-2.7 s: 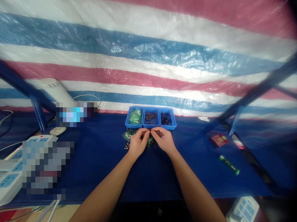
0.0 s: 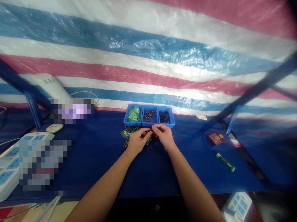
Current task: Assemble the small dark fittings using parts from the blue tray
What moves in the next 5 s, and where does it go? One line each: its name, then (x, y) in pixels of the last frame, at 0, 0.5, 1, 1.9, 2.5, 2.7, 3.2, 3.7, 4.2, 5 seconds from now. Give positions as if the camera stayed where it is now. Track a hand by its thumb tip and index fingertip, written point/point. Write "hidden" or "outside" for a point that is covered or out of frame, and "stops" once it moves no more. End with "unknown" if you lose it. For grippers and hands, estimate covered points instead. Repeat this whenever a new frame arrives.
small dark fitting: (152, 128) (163, 122) hidden hidden hidden hidden hidden hidden hidden hidden
small dark fitting: hidden hidden hidden (157, 132) (150, 128) stops
left hand: (150, 133)/(150, 131) (148, 132)/(148, 133) (148, 132)/(148, 133) (148, 132)/(149, 133) (149, 132)/(148, 128) stops
right hand: (154, 128)/(152, 128) (164, 122)/(164, 120) (158, 133)/(159, 133) (159, 132)/(158, 134) (153, 128)/(153, 129) (152, 129)/(153, 129) (152, 130)/(151, 128) (152, 130)/(152, 128) (152, 130)/(151, 128) (151, 129)/(148, 130)

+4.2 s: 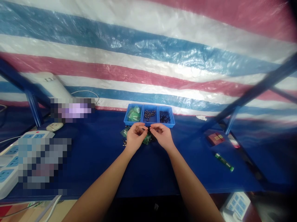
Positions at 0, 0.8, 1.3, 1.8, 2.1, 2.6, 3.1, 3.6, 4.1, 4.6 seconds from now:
small green circuit board: (147, 140) (147, 140) (147, 140) (147, 140) (147, 140) (147, 140) (147, 140) (148, 139) (148, 129) (149, 125)
small dark fitting: (148, 128) (149, 128) (151, 127) (155, 125) (158, 123) (165, 120) hidden hidden hidden hidden
right hand: (152, 130)/(151, 127) (151, 129)/(148, 129) (153, 127)/(152, 126) (157, 124)/(156, 124) (160, 123)/(158, 122) (167, 120)/(166, 119) (152, 131)/(152, 129) (148, 142)/(145, 139) (155, 128)/(153, 127) (155, 126)/(156, 126)

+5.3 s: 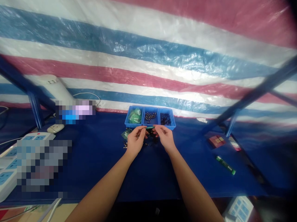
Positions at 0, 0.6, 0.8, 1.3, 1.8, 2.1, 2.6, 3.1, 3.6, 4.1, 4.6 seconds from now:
left hand: (145, 130)/(146, 129) (147, 131)/(144, 128) (146, 130)/(144, 127) (145, 131)/(145, 131) (147, 131)/(147, 131) (145, 130)/(145, 128) (145, 130)/(145, 130) (147, 132)/(145, 132) (148, 132)/(145, 130) (148, 132)/(142, 124) (146, 131)/(146, 127)
right hand: (157, 127)/(154, 128) (154, 130)/(158, 129) (155, 129)/(156, 127) (156, 129)/(156, 128) (158, 128)/(157, 127) (157, 127)/(157, 127) (157, 127)/(154, 128) (159, 126)/(158, 129) (152, 132)/(155, 129) (153, 132)/(154, 125) (156, 130)/(154, 126)

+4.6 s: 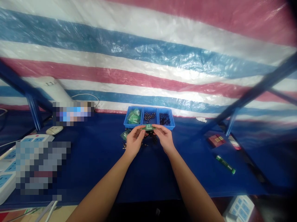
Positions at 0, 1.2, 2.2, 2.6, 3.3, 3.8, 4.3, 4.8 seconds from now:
small green circuit board: (149, 128) (136, 115) stops
left hand: (145, 131)/(145, 128) (140, 129)/(137, 118) (136, 128)/(134, 122) (136, 129)/(133, 123) (145, 135)/(148, 131) (145, 134)/(147, 130) (148, 135)/(149, 132) (146, 133)/(147, 130)
right hand: (154, 130)/(153, 126) (152, 131)/(149, 131) (148, 140)/(144, 139) (148, 139)/(144, 138) (148, 140)/(147, 140) (150, 136)/(147, 136) (151, 131)/(151, 130) (151, 131)/(149, 129)

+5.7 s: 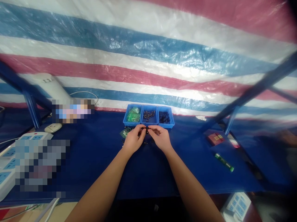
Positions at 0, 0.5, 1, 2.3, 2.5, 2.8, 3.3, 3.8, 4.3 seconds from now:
small dark fitting: (147, 128) (147, 128) (147, 129) (147, 129) (147, 128) (147, 128) (146, 129) (147, 129) (153, 126)
right hand: (149, 130)/(148, 127) (149, 131)/(148, 127) (149, 131)/(148, 128) (150, 130)/(148, 128) (150, 130)/(149, 128) (150, 130)/(148, 128) (149, 131)/(148, 128) (150, 130)/(148, 128) (154, 127)/(154, 126)

